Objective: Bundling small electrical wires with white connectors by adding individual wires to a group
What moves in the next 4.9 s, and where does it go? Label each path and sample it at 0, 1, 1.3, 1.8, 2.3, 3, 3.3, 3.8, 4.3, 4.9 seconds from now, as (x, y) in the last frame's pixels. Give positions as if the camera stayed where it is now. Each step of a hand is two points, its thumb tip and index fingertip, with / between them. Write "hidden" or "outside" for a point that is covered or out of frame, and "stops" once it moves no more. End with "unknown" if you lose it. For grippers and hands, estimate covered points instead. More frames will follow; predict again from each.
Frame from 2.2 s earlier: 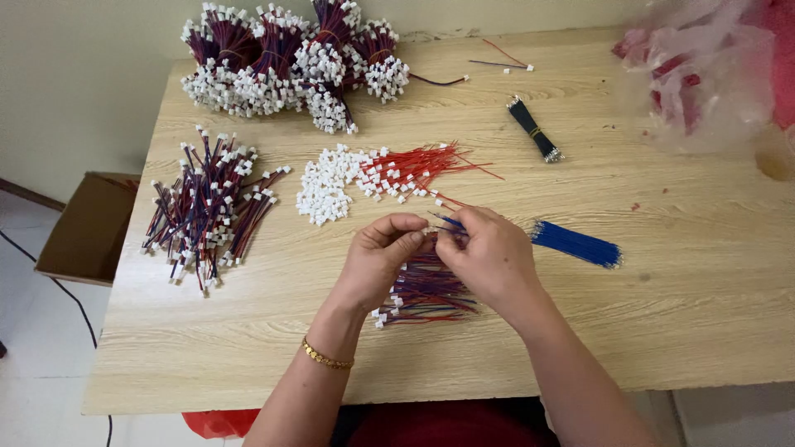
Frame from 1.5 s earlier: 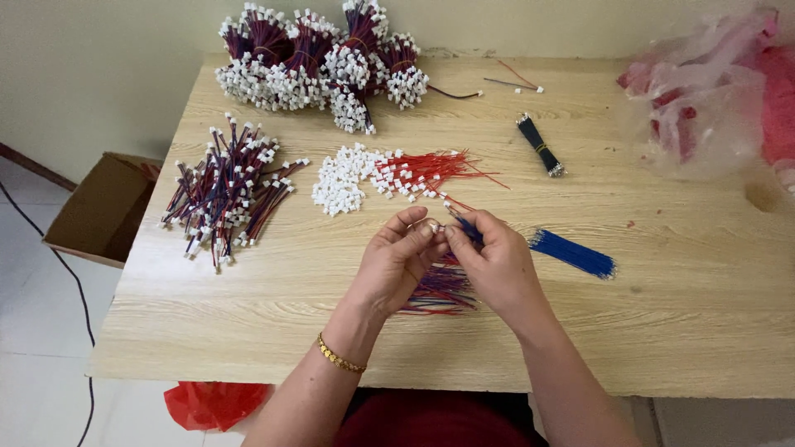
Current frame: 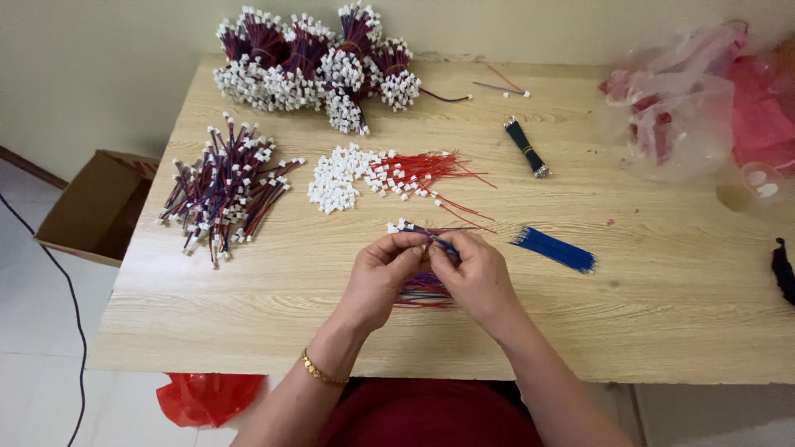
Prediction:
small bunch of blue wires: (448, 250) (461, 197) (456, 196) (450, 202) (465, 203) (453, 197) (454, 199) (444, 206) (499, 177) (467, 183)
red wire with white connector: (463, 219) (449, 203) (448, 192) (456, 195) (457, 199) (429, 202) (431, 204) (424, 212) hidden hidden
left hand: (422, 249)/(425, 238) (440, 203)/(440, 196) (432, 201)/(431, 201) (434, 199)/(435, 193) (430, 204)/(432, 200) (415, 203)/(422, 196) (417, 205)/(423, 199) (416, 211)/(421, 206) (441, 178)/(441, 175) (441, 175)/(444, 172)
right hand: (433, 249)/(434, 246) (462, 201)/(456, 205) (455, 200)/(451, 203) (450, 206)/(446, 208) (448, 207)/(448, 204) (436, 200)/(439, 198) (439, 201)/(444, 199) (429, 203)/(431, 202) (495, 181)/(485, 187) (466, 185)/(464, 187)

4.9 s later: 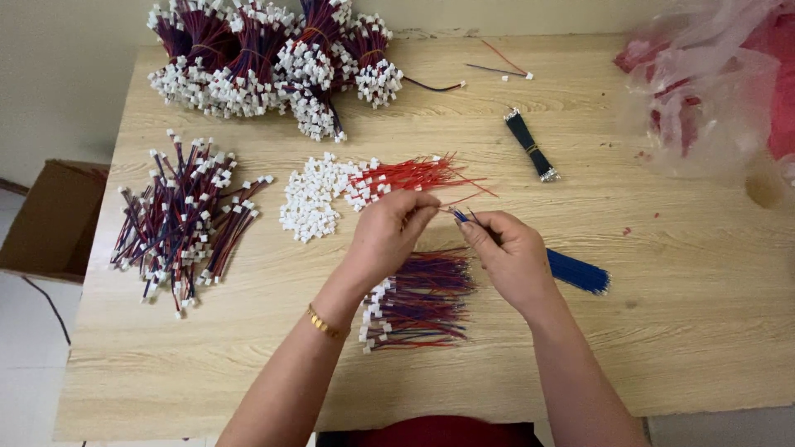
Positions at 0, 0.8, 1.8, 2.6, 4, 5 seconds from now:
small bunch of blue wires: (466, 219) (473, 248) (455, 246) (447, 248) (488, 204) (463, 245)
red wire with white connector: (460, 201) (460, 231) (428, 243) (429, 245) hidden hidden
red wire with white connector: hidden hidden hidden hidden (454, 157) (432, 241)
left hand: (434, 209)/(438, 203) (428, 237)/(434, 238) (412, 228)/(427, 233) (424, 239)/(433, 239) (441, 156)/(443, 149) (424, 239)/(427, 228)
right hand: (466, 223)/(463, 223) (449, 245)/(452, 243) (434, 246)/(439, 244) (430, 251)/(436, 252) (489, 214)/(482, 208) (440, 249)/(441, 243)

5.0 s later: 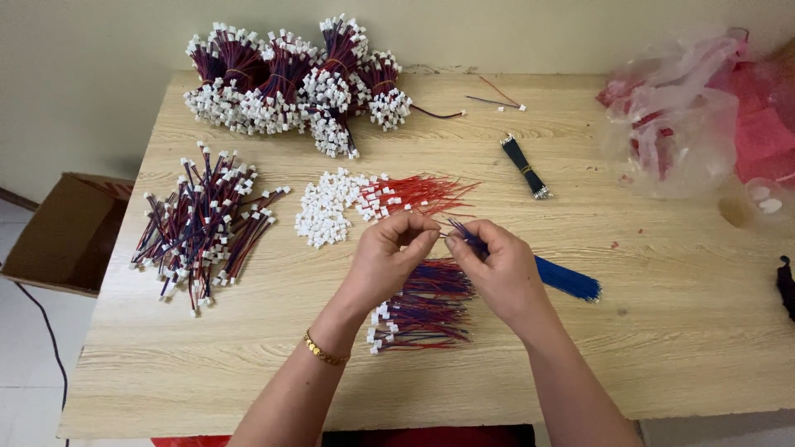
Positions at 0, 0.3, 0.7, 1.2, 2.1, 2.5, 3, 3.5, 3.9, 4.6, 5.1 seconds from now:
small bunch of blue wires: (471, 237) (470, 233) (464, 235) (462, 235) (455, 238) (454, 245) (450, 249) (465, 225) (471, 221) (460, 233) (458, 238)
red wire with white connector: (443, 235) (441, 232) (438, 234) (435, 235) (432, 241) (433, 243) (430, 248) (428, 257) hidden hidden hidden
red wire with white connector: hidden hidden hidden hidden hidden hidden hidden hidden (447, 220) (444, 222) (432, 238)
left hand: (436, 234)/(439, 224) (427, 234)/(432, 225) (423, 231)/(428, 223) (420, 234)/(426, 227) (421, 236)/(428, 228) (424, 239)/(429, 231) (424, 247)/(428, 240) (406, 254)/(411, 251) (427, 226)/(422, 218) (421, 228)/(431, 222) (422, 240)/(425, 236)
right hand: (451, 240)/(452, 236) (453, 233)/(453, 230) (448, 241)/(450, 239) (446, 242)/(447, 241) (441, 241)/(449, 242) (437, 247)/(443, 247) (436, 250)/(439, 251) (462, 228)/(454, 234) (474, 225)/(470, 231) (454, 239)/(456, 235) (436, 243)/(437, 239)

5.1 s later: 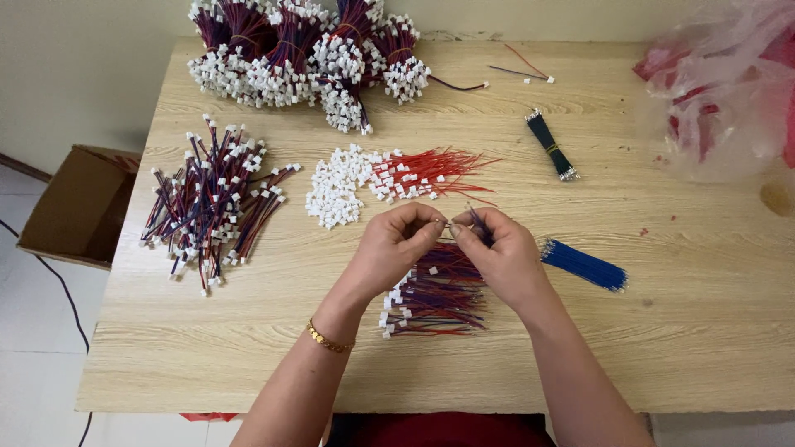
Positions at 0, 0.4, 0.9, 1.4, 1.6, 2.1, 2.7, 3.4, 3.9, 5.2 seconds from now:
small bunch of blue wires: (479, 225) (479, 225) (471, 227) (465, 229) (463, 231) (519, 210) (471, 243) (466, 244) (472, 243) (461, 248)
left hand: (441, 226)/(444, 222) (425, 226)/(430, 218) (424, 226)/(434, 219) (432, 230)/(439, 223) (432, 232)/(439, 224) (439, 283)/(433, 264) (441, 277)/(436, 268) (444, 245)/(446, 230) (430, 244)/(436, 234) (433, 239)/(442, 233)
right hand: (455, 229)/(457, 225) (458, 225)/(461, 222) (450, 233)/(457, 230) (450, 233)/(454, 232) (447, 235)/(450, 232) (518, 216)/(508, 219) (467, 246)/(465, 242) (456, 249)/(453, 246) (453, 244)/(452, 244) (444, 248)/(447, 250)

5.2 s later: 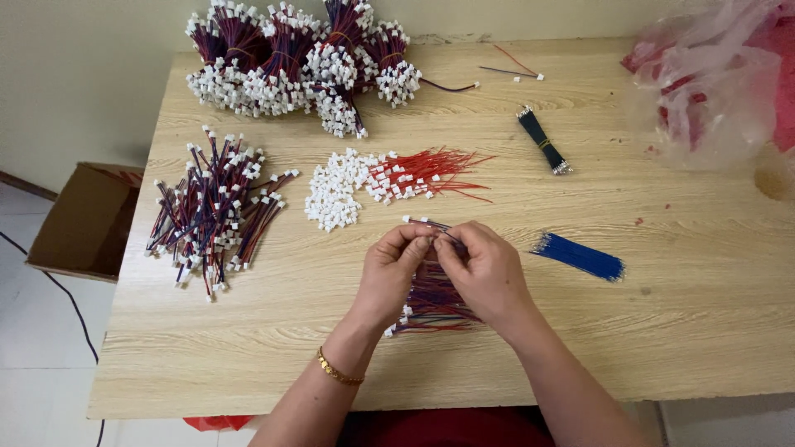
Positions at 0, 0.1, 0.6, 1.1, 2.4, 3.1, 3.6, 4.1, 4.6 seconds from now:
small bunch of blue wires: (456, 242) (456, 245) (482, 233) (504, 223) hidden hidden hidden hidden hidden
red wire with white connector: hidden hidden hidden (442, 188) (441, 213) (448, 224) (448, 225) (446, 226) (462, 226)
left hand: (429, 235)/(438, 229) (430, 239)/(439, 233) (432, 245)/(435, 237) (417, 194)/(414, 188) (426, 221)/(433, 209) (434, 221)/(442, 210) (437, 223)/(444, 214) (440, 227)/(445, 219) (433, 244)/(433, 236)
right hand: (440, 243)/(442, 245) (440, 244)/(443, 249) (463, 230)/(452, 239) (504, 226)/(504, 233) (456, 213)/(453, 219) (461, 222)/(468, 227) (453, 224)/(457, 231) (452, 228)/(455, 235) (541, 249)/(550, 227)

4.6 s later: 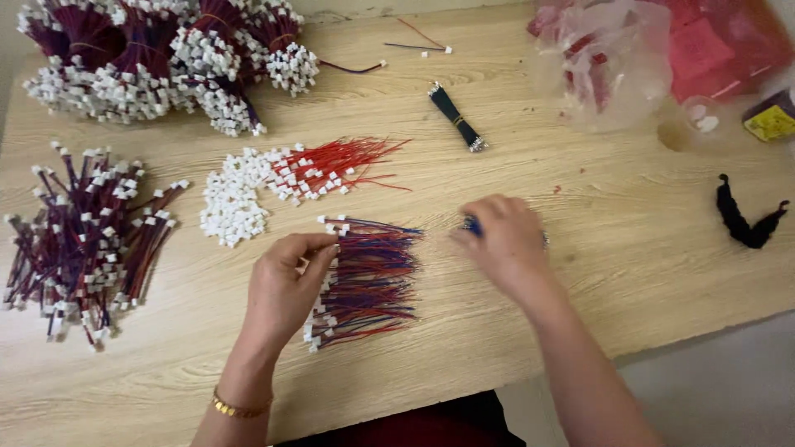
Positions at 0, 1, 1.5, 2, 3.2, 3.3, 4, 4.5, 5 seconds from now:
thick bunch of blue wires: (475, 226) (519, 182) (576, 156) (593, 159) (454, 206) (443, 210) (433, 207) (429, 215) (420, 216)
left hand: (335, 250)/(336, 240) (480, 283)/(492, 246) (509, 288)/(501, 225) (529, 274)/(533, 204) (459, 205)/(464, 172) (397, 190)/(403, 163) (329, 200)/(321, 192) stops
right hand: (456, 236)/(463, 212) (525, 195)/(517, 186) (574, 166)/(558, 162) (585, 174)/(572, 166) (453, 214)/(441, 213) (449, 214)/(435, 210) (423, 207)/(414, 216) (416, 216)/(410, 220) (400, 221)/(400, 222)

